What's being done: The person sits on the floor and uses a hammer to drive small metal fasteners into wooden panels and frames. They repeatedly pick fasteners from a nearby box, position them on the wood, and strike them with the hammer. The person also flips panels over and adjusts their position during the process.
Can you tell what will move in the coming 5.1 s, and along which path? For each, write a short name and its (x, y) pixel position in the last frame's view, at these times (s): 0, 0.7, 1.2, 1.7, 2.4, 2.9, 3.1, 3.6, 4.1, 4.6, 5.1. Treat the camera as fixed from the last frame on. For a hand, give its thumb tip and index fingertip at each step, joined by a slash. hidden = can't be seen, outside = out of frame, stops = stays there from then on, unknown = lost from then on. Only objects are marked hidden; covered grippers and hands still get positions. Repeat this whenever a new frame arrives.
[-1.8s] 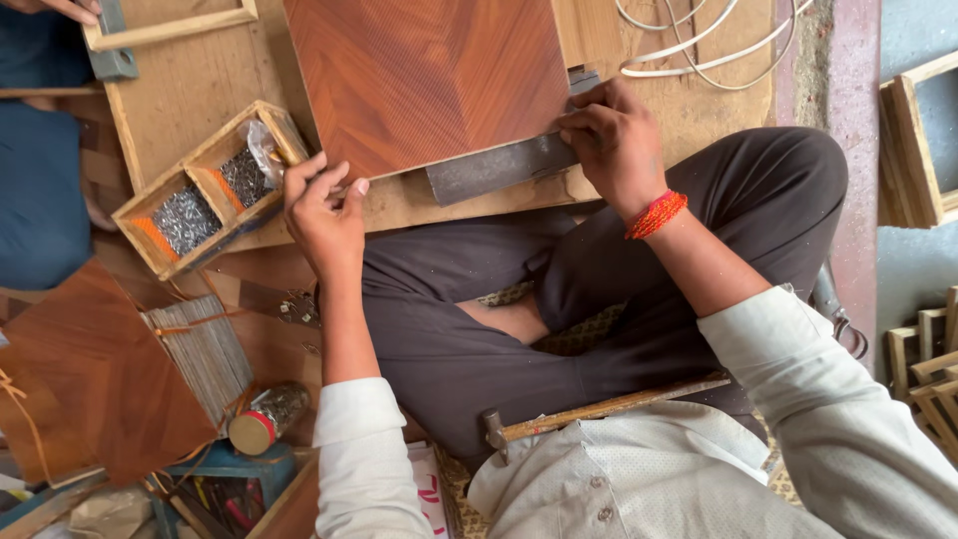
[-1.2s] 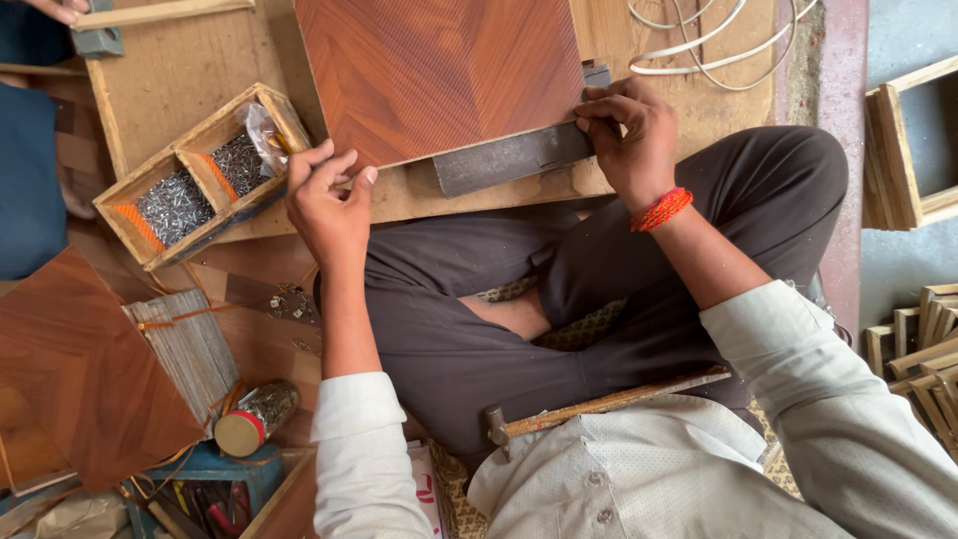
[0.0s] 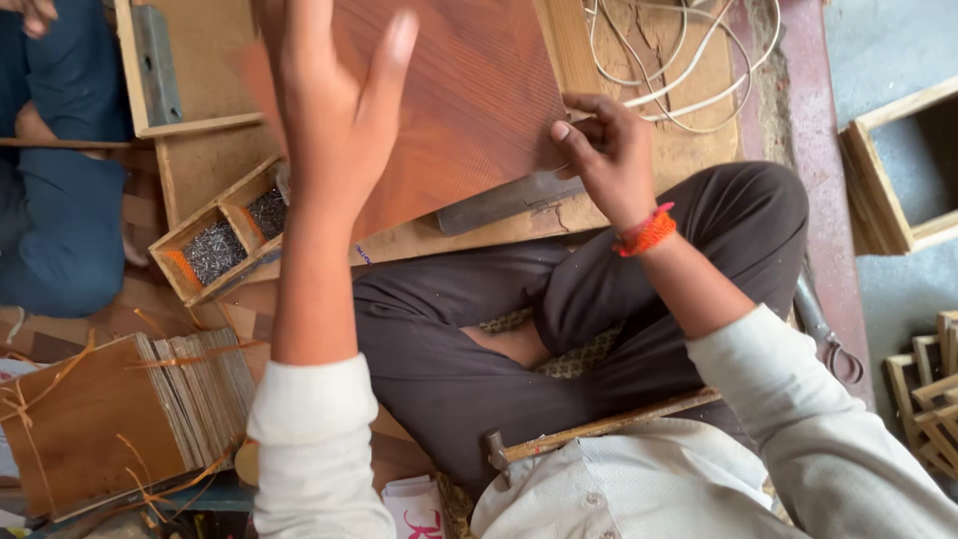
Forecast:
reddish-brown chevron wood panel: (419, 87) (438, 108) (432, 98) (431, 107) (409, 101) stops
two-compartment wooden nail box: (232, 228) (232, 228) (232, 228) (244, 227) (232, 221) (248, 192) (253, 198) (245, 206) (225, 207) (233, 266) (236, 262)
left hand: (401, 31)/outside (374, 221)/(358, 195) (368, 210)/(354, 185) (291, 209)/(285, 203) (221, 217)/(218, 235) (260, 210)/(264, 215) (255, 237)/(246, 227) (214, 240)/(208, 246) (270, 252)/(251, 255) (285, 222)/(289, 243) (251, 247)/(233, 256)
right hand: (554, 129)/(561, 101) (565, 168)/(560, 157) (563, 160)/(552, 150) (568, 155)/(557, 145) (570, 155)/(558, 148) (565, 152)/(558, 144) (564, 152)/(558, 145) (563, 154)/(554, 141) (569, 152)/(558, 144) (573, 152)/(562, 144) (576, 157)/(564, 147)

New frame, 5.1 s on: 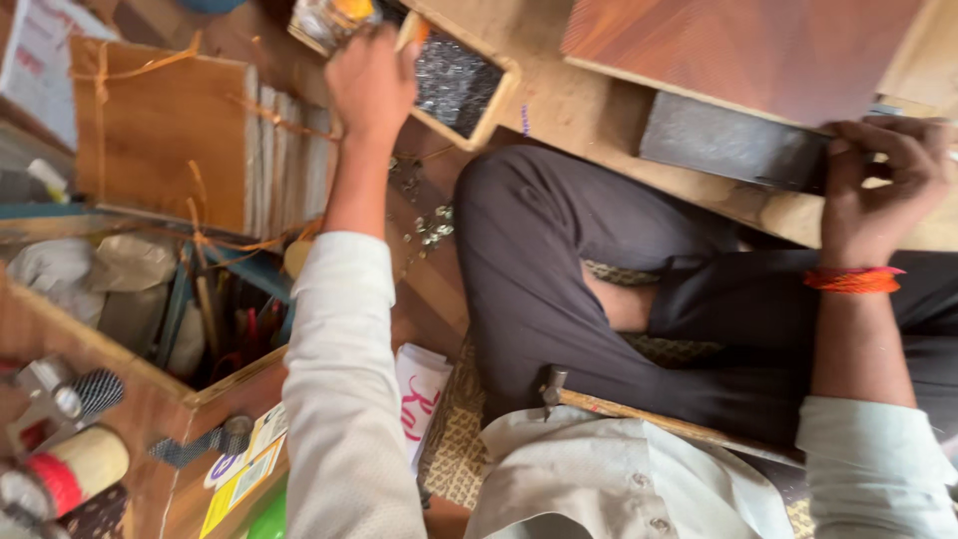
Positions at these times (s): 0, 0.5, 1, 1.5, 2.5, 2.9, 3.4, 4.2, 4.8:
wooden-handled hammer: (668, 425) (668, 425) (668, 425) (668, 425) (668, 425) (668, 425) (680, 408) (835, 269) (847, 245)
two-compartment wooden nail box: (404, 52) (403, 91) (345, 163) (341, 173) (365, 181) stops
left hand: (416, 42)/(393, 42) (400, 63)/(385, 86) (331, 158)/(340, 169) (324, 161)/(333, 173) (377, 150)/(381, 143) (357, 144)/(354, 137) (805, 107)/(806, 101) (806, 142)/(805, 130) (809, 139)/(807, 122)
right hand: (837, 156)/(838, 137) (839, 143)/(819, 128) (842, 154)/(837, 135) (840, 150)/(847, 134) (845, 161)/(846, 144) (816, 247)/(835, 225) (731, 453)/(734, 409) (802, 341)/(834, 290) (819, 338)/(867, 290)

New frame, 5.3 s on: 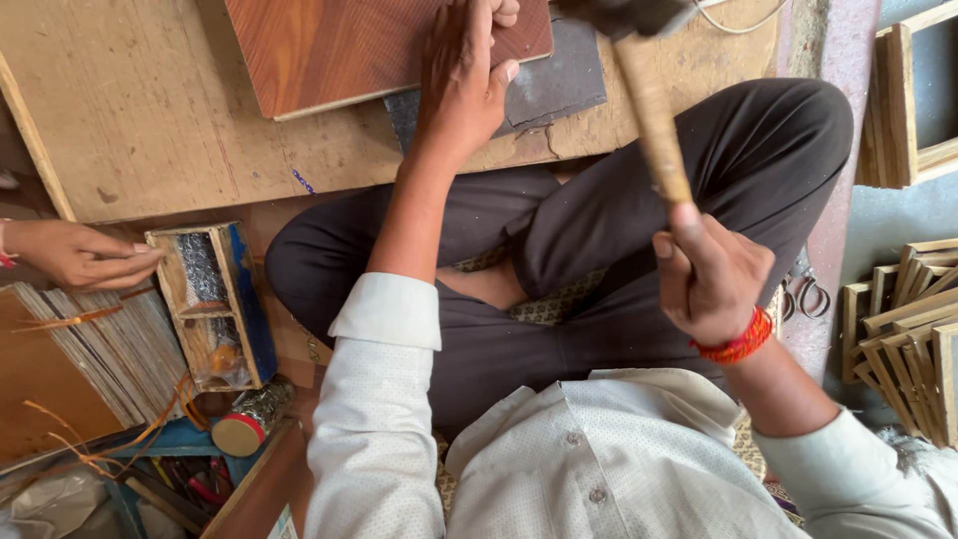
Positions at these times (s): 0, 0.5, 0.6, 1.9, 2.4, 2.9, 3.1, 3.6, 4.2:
wooden-handled hammer: (659, 142) (613, 125) (647, 138) (557, 90) (562, 92) (567, 93) (569, 94) (553, 115) (547, 135)
left hand: (521, 64)/(504, 5) (519, 58)/(509, 7) (517, 60)/(507, 9) (421, 50)/(417, 19) (180, 167)/(145, 152) (207, 223)/(189, 224) (215, 235)/(198, 220) (201, 259)/(201, 248) (394, 84)/(387, 79)
right hand: (655, 219)/(663, 175) (649, 220)/(644, 170) (647, 220)/(649, 175) (600, 184)/(594, 133) unknown

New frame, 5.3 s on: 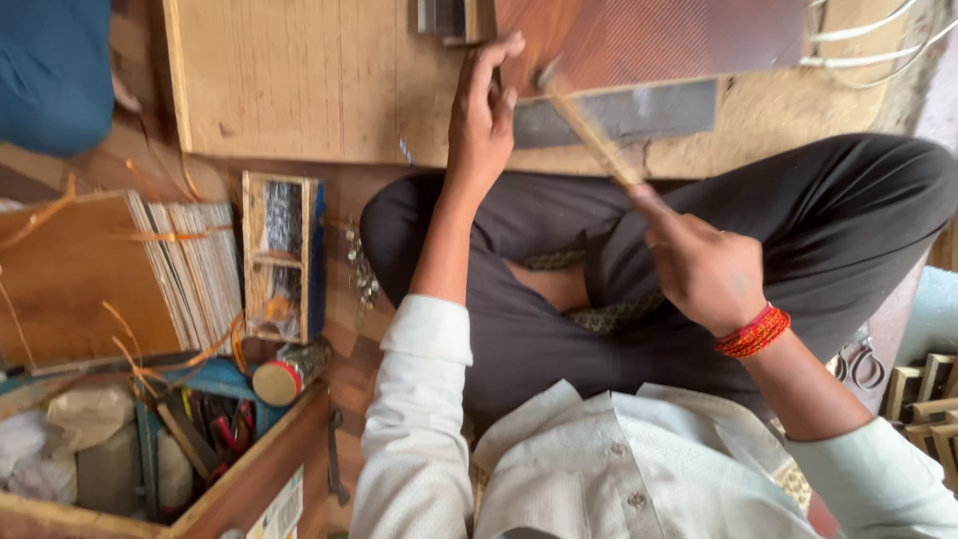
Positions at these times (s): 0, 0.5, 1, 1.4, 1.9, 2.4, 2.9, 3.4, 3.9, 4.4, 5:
wooden-handled hammer: (611, 162) (622, 184) (643, 203) (648, 198) (647, 197) (693, 177) (723, 168) (717, 155) (700, 249) (691, 330) (691, 330)
reddish-brown chevron wood panel: (651, 27) (651, 27) (651, 27) (651, 27) (651, 27) (651, 27) (651, 27) (651, 27) (651, 27) outside (639, 9)
left hand: (505, 95)/(515, 43) (498, 86)/(511, 38) (292, 219)/(293, 205) (295, 223)/(291, 220) (285, 218)/(282, 216) (508, 109)/(513, 100) (636, 83)/(626, 82) (604, 84)/(634, 20) (626, 71)/outside (529, 106)/(492, 69) (505, 44)/(500, 28)
right hand: (658, 241)/(649, 189) (653, 258)/(652, 202) (666, 275)/(679, 224) (669, 274)/(683, 221) (667, 272)/(683, 218) (692, 265)/(724, 211) (729, 260)/(751, 206) (745, 264)/(761, 204) (719, 336)/(726, 277) (785, 125)/(815, 71) (702, 136)/(749, 96)

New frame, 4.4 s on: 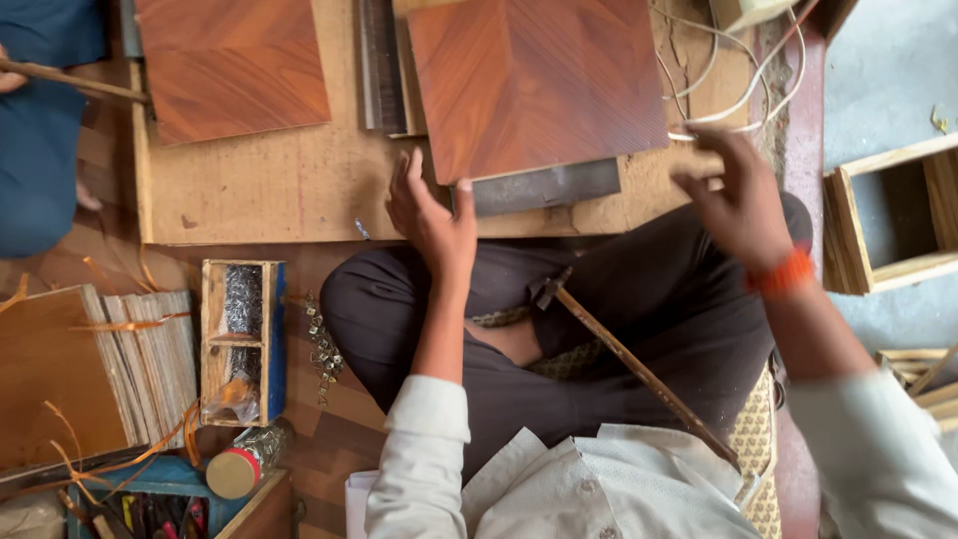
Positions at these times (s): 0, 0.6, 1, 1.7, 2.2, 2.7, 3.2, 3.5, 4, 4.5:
wooden-handled hammer: (636, 367) (636, 367) (636, 367) (636, 367) (636, 367) (604, 280) (589, 211) (603, 205) (583, 214) (594, 196)
reddish-brown chevron wood panel: (536, 82) (556, 102) (461, 79) (435, 96) (439, 111) stops
left hand: (468, 183)/(432, 155) (442, 135)/(437, 122) (329, 199)/(321, 181) (256, 295)/(255, 289) (289, 247)/(280, 246) (515, 156)/(508, 150) (517, 166)/(507, 158) (509, 162)/(507, 156) (494, 154)/(507, 136) (495, 155)/(510, 135)
right hand: (676, 184)/(687, 142) (612, 198)/(646, 164) (552, 219)/(551, 186) (512, 187)/(511, 166) (560, 275)/(560, 223) (623, 335)/(627, 266) (606, 268)/(604, 216) (616, 264)/(616, 215) (610, 268)/(615, 230) (602, 264)/(604, 222)

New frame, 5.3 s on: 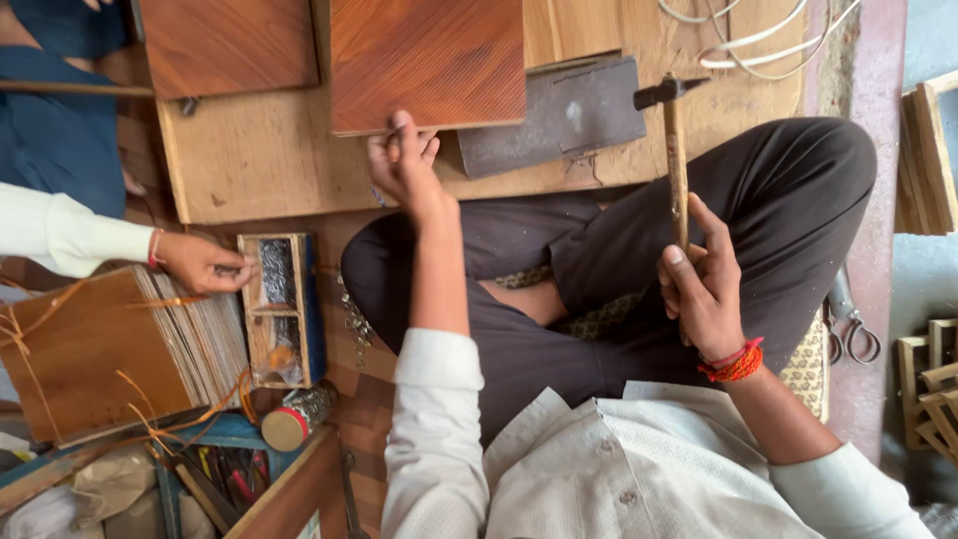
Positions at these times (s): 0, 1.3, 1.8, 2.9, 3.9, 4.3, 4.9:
wooden-handled hammer: (678, 202) (660, 195) (658, 198) (626, 137) (610, 154) (604, 153) (678, 131)
reddish-brown chevron wood panel: (428, 37) (482, 65) stops
left hand: (403, 111)/(399, 129) (287, 278)/(284, 273) (266, 238)/(260, 231) (521, 103)/(517, 75) (514, 109)/(506, 53) (516, 102)/(496, 44) (284, 285)/(281, 275)
right hand: (670, 252)/(692, 198) (652, 252)/(675, 198) (649, 251)/(672, 196) (652, 211)/(651, 167) (637, 219)/(631, 172) (631, 223)/(620, 171) (695, 195)/(698, 135)

